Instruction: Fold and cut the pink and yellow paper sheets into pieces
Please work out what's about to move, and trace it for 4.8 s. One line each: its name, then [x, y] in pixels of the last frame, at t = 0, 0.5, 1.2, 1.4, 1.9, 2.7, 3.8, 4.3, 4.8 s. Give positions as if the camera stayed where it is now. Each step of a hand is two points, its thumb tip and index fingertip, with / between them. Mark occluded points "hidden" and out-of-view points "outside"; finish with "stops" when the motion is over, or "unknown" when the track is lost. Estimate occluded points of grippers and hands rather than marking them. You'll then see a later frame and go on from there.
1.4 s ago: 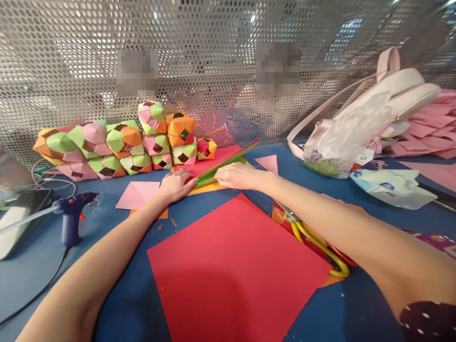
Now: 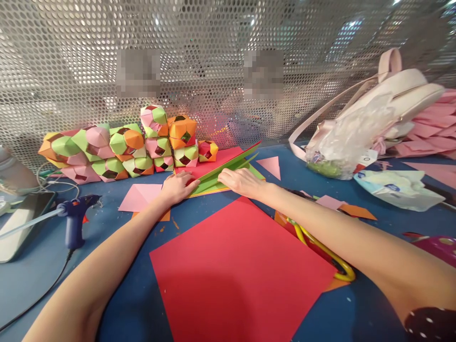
stack of colored paper with red top sheet: [217, 165] [218, 166] [218, 162] [219, 162] [222, 164] [221, 165] [222, 164] [224, 164] [226, 164]
green paper sheet: hidden [230, 176] [226, 174] [229, 173] [253, 235] [246, 240] stops
right hand: [222, 179]/[223, 183] [223, 182]/[222, 186] [233, 180]/[230, 187] [239, 182]/[237, 188] [288, 281]/[263, 285] [266, 225]/[257, 229] [241, 190]/[231, 183] [242, 191]/[235, 191] [242, 190]/[234, 187]

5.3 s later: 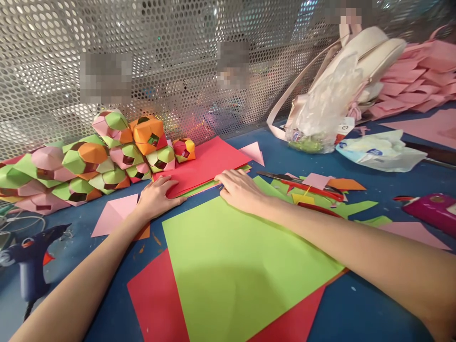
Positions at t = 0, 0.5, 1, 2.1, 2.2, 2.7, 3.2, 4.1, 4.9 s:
stack of colored paper with red top sheet: [204, 164] [203, 164] [203, 166] [197, 163] [196, 163] stops
left hand: [185, 198]/[177, 182] [185, 196]/[177, 182] [182, 193]/[176, 184] [172, 186]/[174, 184] [171, 186]/[174, 182] [170, 186]/[174, 178] [165, 194]/[182, 182] [180, 191]/[181, 184] [185, 197]/[180, 182]
right hand: [225, 187]/[217, 183] [224, 187]/[215, 188] [221, 187]/[213, 188] [214, 185]/[213, 186] [212, 184]/[212, 184] [209, 185]/[211, 183] [203, 185]/[205, 183] [197, 184]/[195, 176] [197, 187]/[194, 188]

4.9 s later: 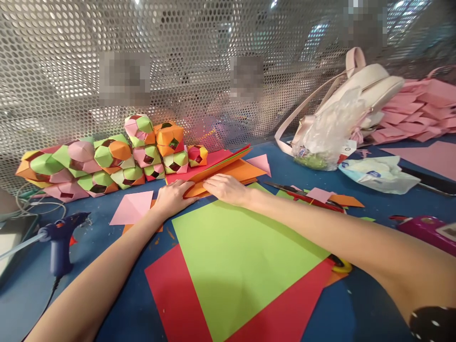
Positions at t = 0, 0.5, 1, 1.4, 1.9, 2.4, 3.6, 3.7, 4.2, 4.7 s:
orange paper sheet: [229, 178] [244, 201] [241, 264] stops
left hand: [197, 196]/[193, 182] [191, 196]/[192, 183] [197, 196]/[193, 182] [196, 195]/[193, 183] [196, 195]/[192, 182] [193, 195]/[192, 181] [188, 187]/[191, 181] stops
right hand: [209, 188]/[206, 189] [252, 227]/[242, 231] [233, 232]/[230, 234] [230, 192]/[227, 194] [224, 191]/[215, 183] [219, 186]/[219, 186] [214, 189]/[211, 188] [215, 188]/[211, 188] stops

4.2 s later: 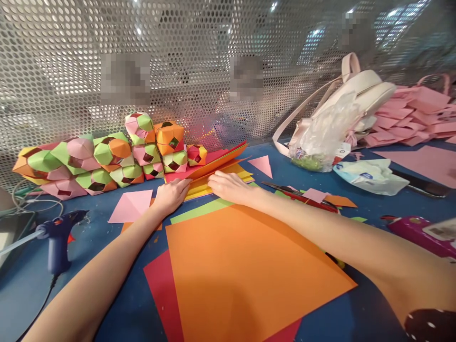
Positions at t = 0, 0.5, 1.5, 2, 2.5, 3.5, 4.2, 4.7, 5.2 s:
yellow paper sheet: [217, 181] [219, 181] [226, 191] [236, 256] stops
left hand: [188, 186]/[190, 180] [187, 187]/[190, 180] [189, 187]/[191, 181] [185, 189]/[195, 178] [180, 191]/[197, 182] [189, 189]/[193, 180] stops
right hand: [214, 186]/[213, 188] [216, 186]/[212, 188] [250, 218]/[238, 220] [252, 286]/[234, 277] [234, 193]/[228, 194] [221, 193]/[220, 194] [220, 191]/[220, 191] stops

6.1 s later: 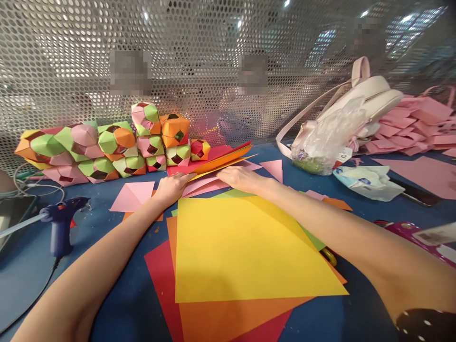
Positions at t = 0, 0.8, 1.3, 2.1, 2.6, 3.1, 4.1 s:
stack of colored paper with red top sheet: [212, 160] [211, 160] [210, 159] [213, 162] [212, 163] [213, 165] [219, 174]
pink paper sheet: [214, 181] [221, 181] [229, 180] [230, 259] [234, 260] stops
left hand: [186, 182]/[194, 175] [195, 186]/[194, 174] [196, 189]/[193, 172] [195, 188]/[195, 176] [196, 188]/[195, 180] [198, 191]/[195, 188] [189, 177]/[191, 178]
right hand: [226, 177]/[224, 182] [215, 179]/[217, 183] [230, 173]/[227, 178] [252, 207]/[244, 206] [250, 171]/[251, 169] [255, 174]/[248, 165] [237, 246]/[247, 247]

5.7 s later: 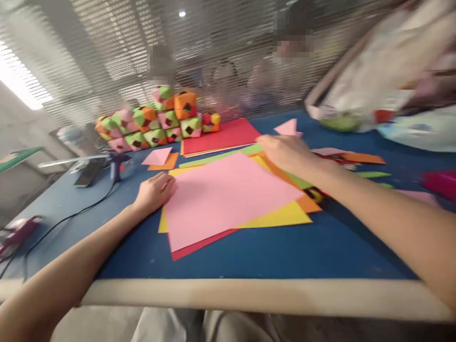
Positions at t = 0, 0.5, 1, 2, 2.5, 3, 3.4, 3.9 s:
yellow paper sheet: [279, 217] [279, 217] [279, 217] [279, 217] [279, 217] [279, 217] [227, 203] [247, 194]
pink paper sheet: [222, 195] [222, 195] [222, 195] [222, 195] [213, 195] [192, 173] [169, 163] [175, 196]
left hand: [176, 181]/[175, 184] [186, 192]/[182, 187] [184, 188]/[181, 185] [179, 186]/[179, 182] [178, 183]/[177, 178] [155, 165]/[160, 164] [136, 153]/[138, 154] [149, 174]/[152, 172]

